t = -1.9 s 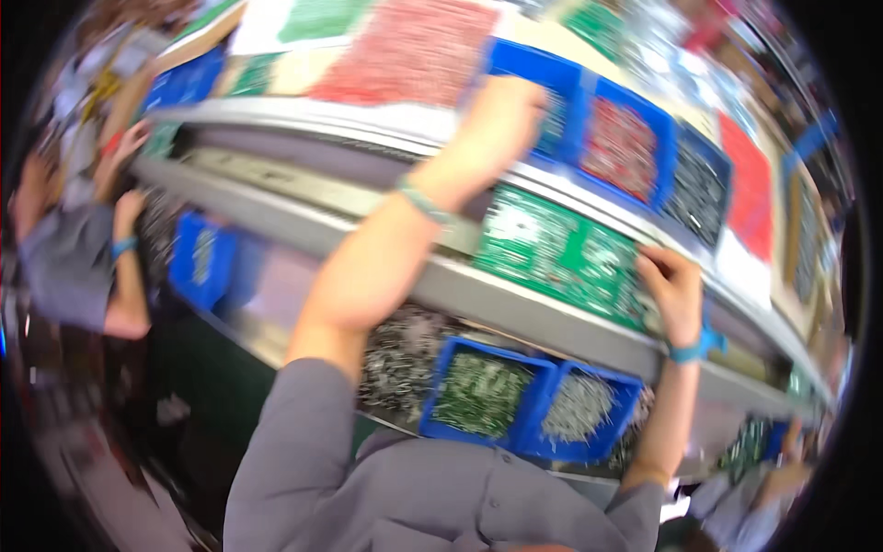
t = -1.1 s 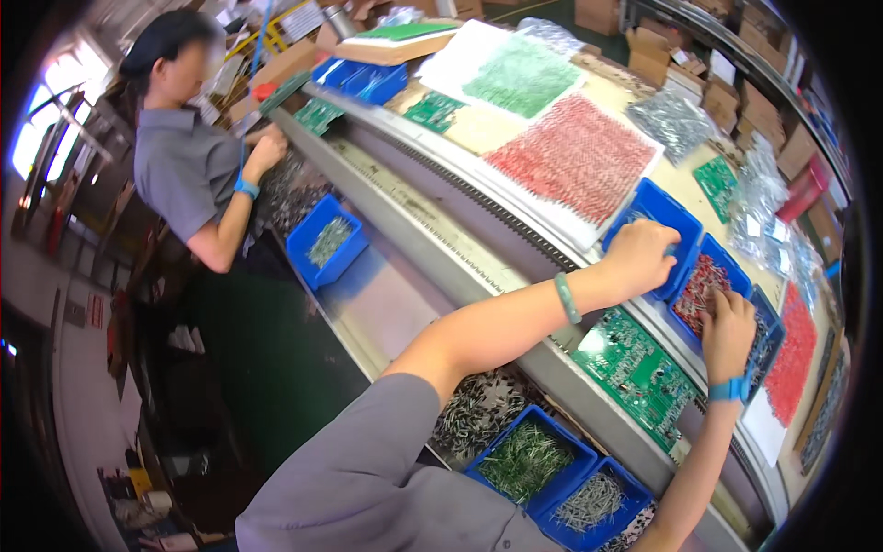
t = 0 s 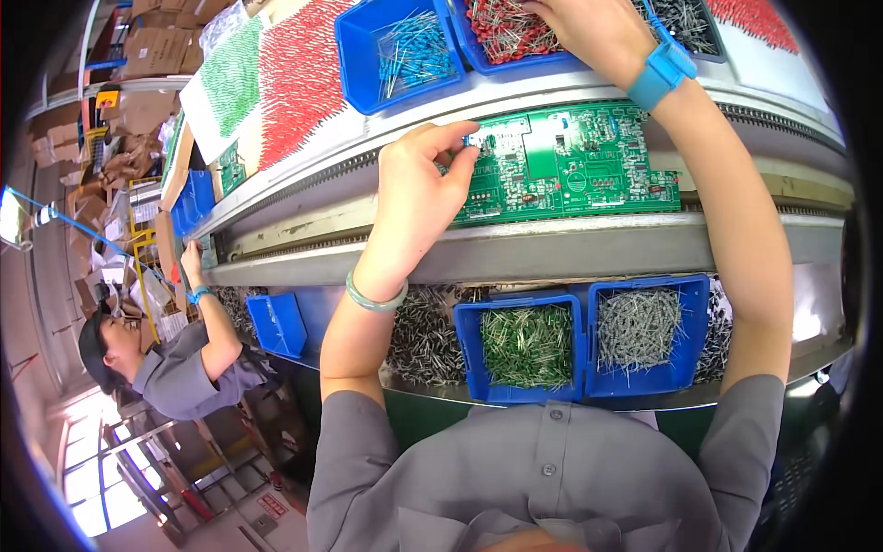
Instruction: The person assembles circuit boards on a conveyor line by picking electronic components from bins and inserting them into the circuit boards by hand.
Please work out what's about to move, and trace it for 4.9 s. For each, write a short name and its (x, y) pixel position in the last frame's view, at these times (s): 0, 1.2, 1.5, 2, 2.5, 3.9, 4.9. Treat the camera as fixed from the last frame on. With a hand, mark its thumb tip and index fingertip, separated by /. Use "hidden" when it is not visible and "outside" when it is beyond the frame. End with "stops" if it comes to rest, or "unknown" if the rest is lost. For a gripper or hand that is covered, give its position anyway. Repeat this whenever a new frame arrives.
small blue capacitor: (468, 141) (470, 134) (490, 135) stops
left hand: (471, 152)/(474, 128) (473, 143)/(467, 124) (490, 143)/(483, 122) (491, 3)/outside (506, 9)/(502, 3) (497, 134)/(505, 115) (637, 27)/(649, 22)
right hand: (539, 5)/(534, 7) (539, 7)/(533, 7) outside (651, 113)/(641, 104) (649, 127)/(640, 118) (651, 7)/(656, 6) (716, 58)/(704, 46)

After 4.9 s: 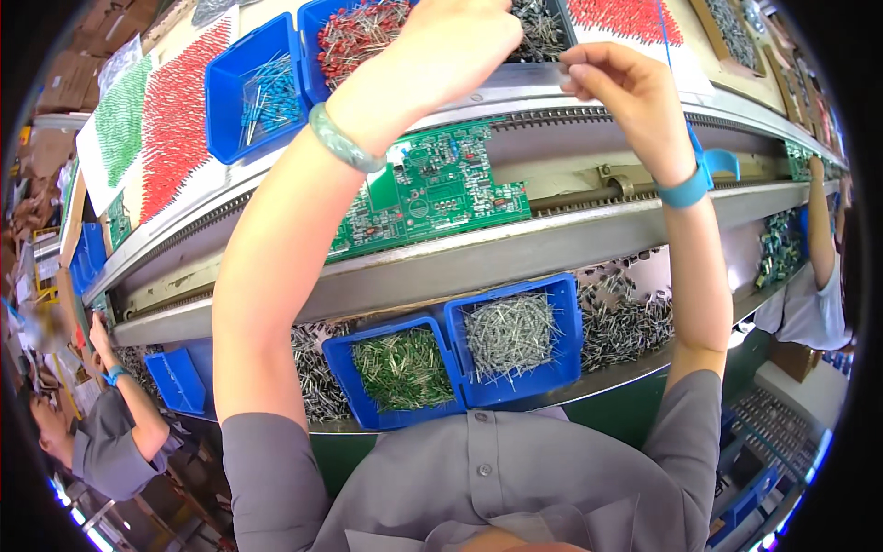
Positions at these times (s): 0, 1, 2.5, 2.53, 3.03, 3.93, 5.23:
small black transistor: (563, 68) (483, 156) (470, 157) (471, 154) (472, 160) (479, 158) hidden
left hand: (488, 49)/(502, 43) (435, 30)/(442, 13) (321, 203)/(322, 184) (320, 204)/(322, 185) (318, 209)/(317, 200) (325, 211)/(325, 202) (328, 201)/(331, 189)
right hand: (572, 66)/(559, 57) (499, 158)/(489, 149) (481, 160)/(471, 149) (483, 160)/(472, 147) (488, 159)/(479, 152) (496, 155)/(483, 146) (599, 287)/(585, 265)

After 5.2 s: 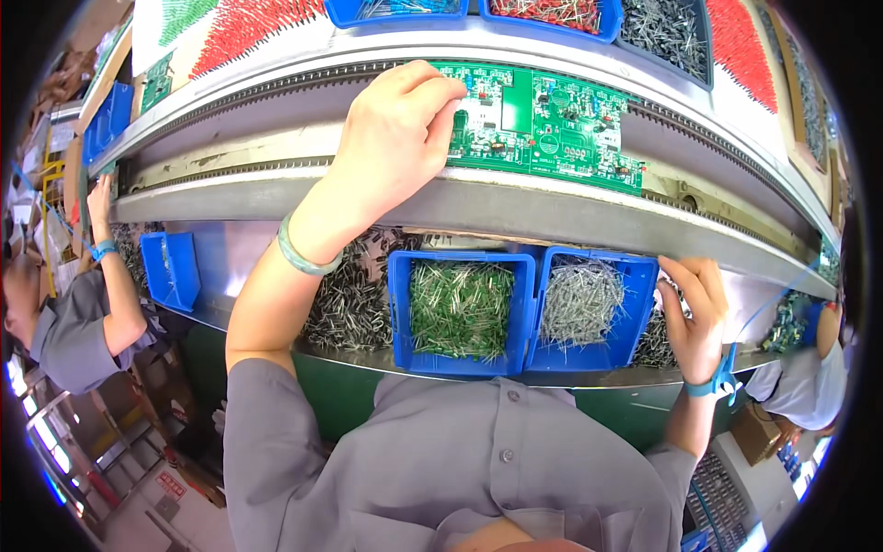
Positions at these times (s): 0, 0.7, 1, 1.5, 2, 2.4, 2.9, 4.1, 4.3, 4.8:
small black transistor: (462, 98) (483, 95) (480, 90) (481, 94) hidden hidden hidden hidden hidden hidden
black cylindrical capacitor: hidden hidden hidden hidden (680, 226) (614, 113) (607, 119) hidden hidden hidden
left hand: (449, 101)/(459, 90) (474, 99)/(472, 90) (473, 98)/(471, 87) (476, 97)/(475, 88) (507, 110)/(508, 106) (400, 198)/(400, 179) (374, 292)/(376, 281) (460, 96)/(466, 73) (456, 94)/(458, 73) (455, 104)/(473, 82)
right hand: (666, 285)/(666, 260) (645, 326)/(645, 303) (644, 326)/(640, 310) (646, 317)/(644, 304) (686, 234)/(685, 218) (620, 117)/(617, 103) (620, 123)/(617, 110) (636, 338)/(635, 322) (631, 341)/(633, 331) (647, 320)/(644, 305)

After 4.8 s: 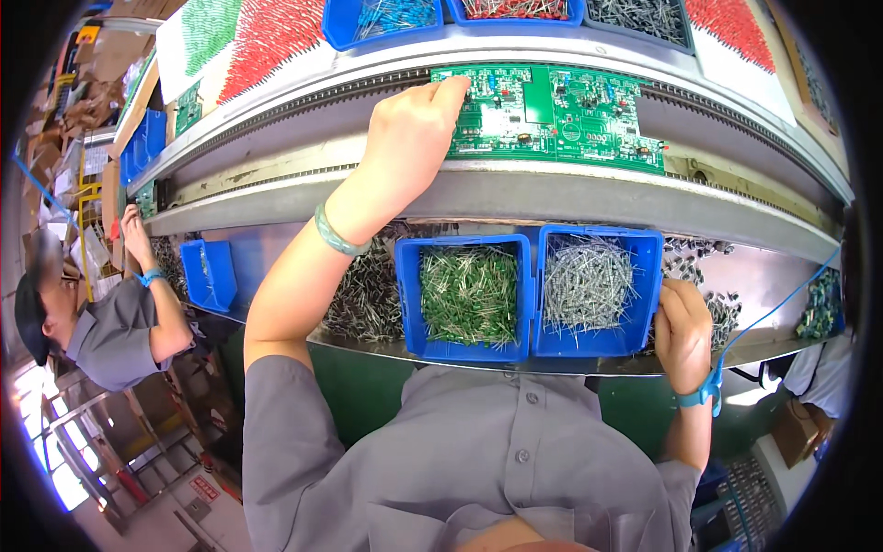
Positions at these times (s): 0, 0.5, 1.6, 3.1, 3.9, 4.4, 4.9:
black cylindrical capacitor: hidden (681, 268) (575, 95) (477, 88) (472, 93) hidden hidden
small green leaded component: hidden hidden hidden hidden (516, 272) (462, 111) (459, 117)
left hand: (450, 104)/(462, 82) (451, 96)/(463, 82) (385, 267)/(390, 260) (485, 316)/(487, 309) (486, 304)/(501, 288) (453, 120)/(461, 98) (450, 125)/(459, 105)
right hand: (666, 303)/(660, 286) (688, 277)/(689, 268) (597, 98)/(576, 80) (487, 85)/(484, 74) (488, 98)/(484, 84) (490, 329)/(482, 312) (485, 334)/(482, 324)

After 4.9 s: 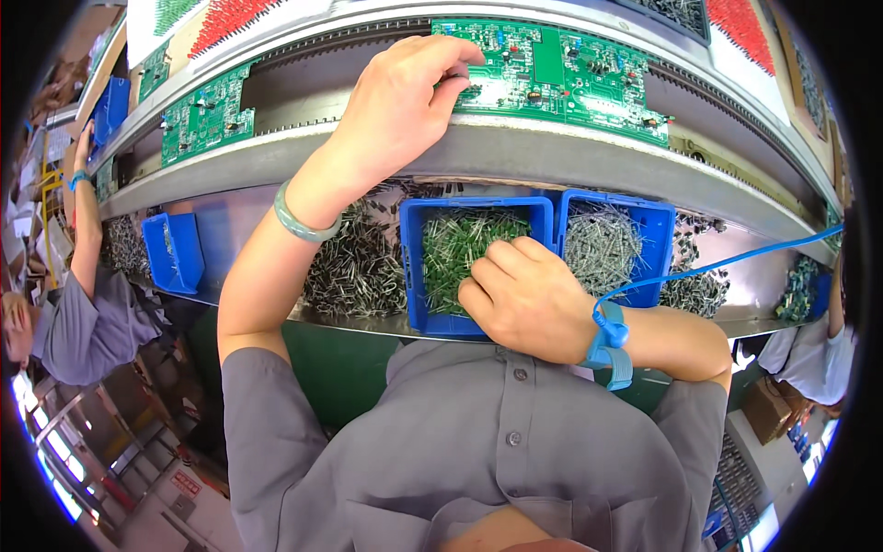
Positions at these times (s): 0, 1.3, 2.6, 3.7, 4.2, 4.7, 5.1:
thin silver leaded component: hidden hidden hidden hidden (652, 201) (628, 90) (617, 95)
left hand: (461, 80)/(476, 60) (466, 86)/(477, 76) (462, 83)/(472, 78) (558, 273)/(571, 261) (576, 274)/(579, 270) (574, 275)/(580, 266) (575, 261)/(575, 256)
right hand: (490, 307)/(488, 296) (615, 103)/(615, 93) (609, 106)/(608, 97) (626, 277)/(632, 274) (665, 208)/(669, 198) (635, 108)/(627, 83) (623, 107)/(617, 83)

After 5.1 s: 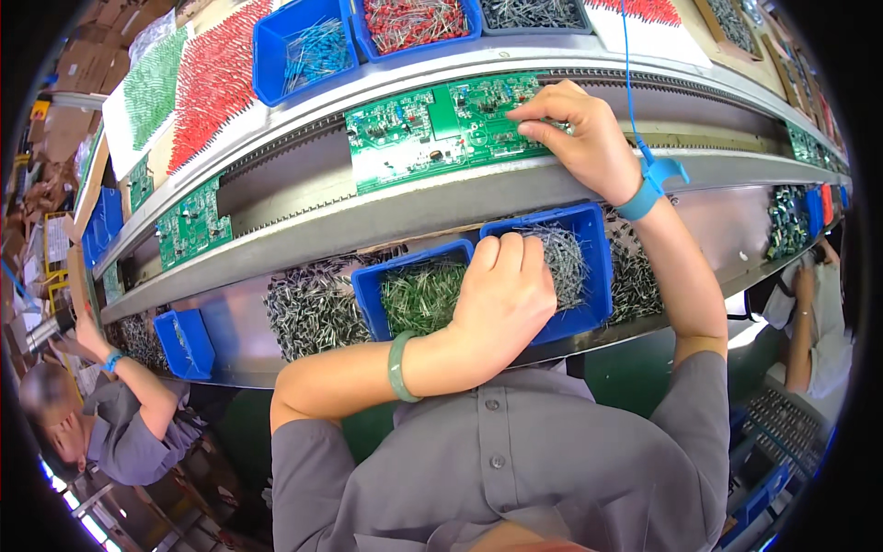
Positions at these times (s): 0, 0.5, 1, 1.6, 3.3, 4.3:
thin silver leaded component: hidden hidden hidden hidden (430, 180) (411, 159)
left hand: (522, 284)/(521, 279) (510, 287)/(509, 289) (528, 296)/(530, 285) (541, 286)/(542, 283) (413, 247)/(387, 206) unknown
right hand: (524, 129)/(511, 111) (521, 128)/(510, 113) (521, 132)/(510, 124) (520, 132)/(511, 123) (437, 182)/(419, 172) (423, 151)/(410, 149)

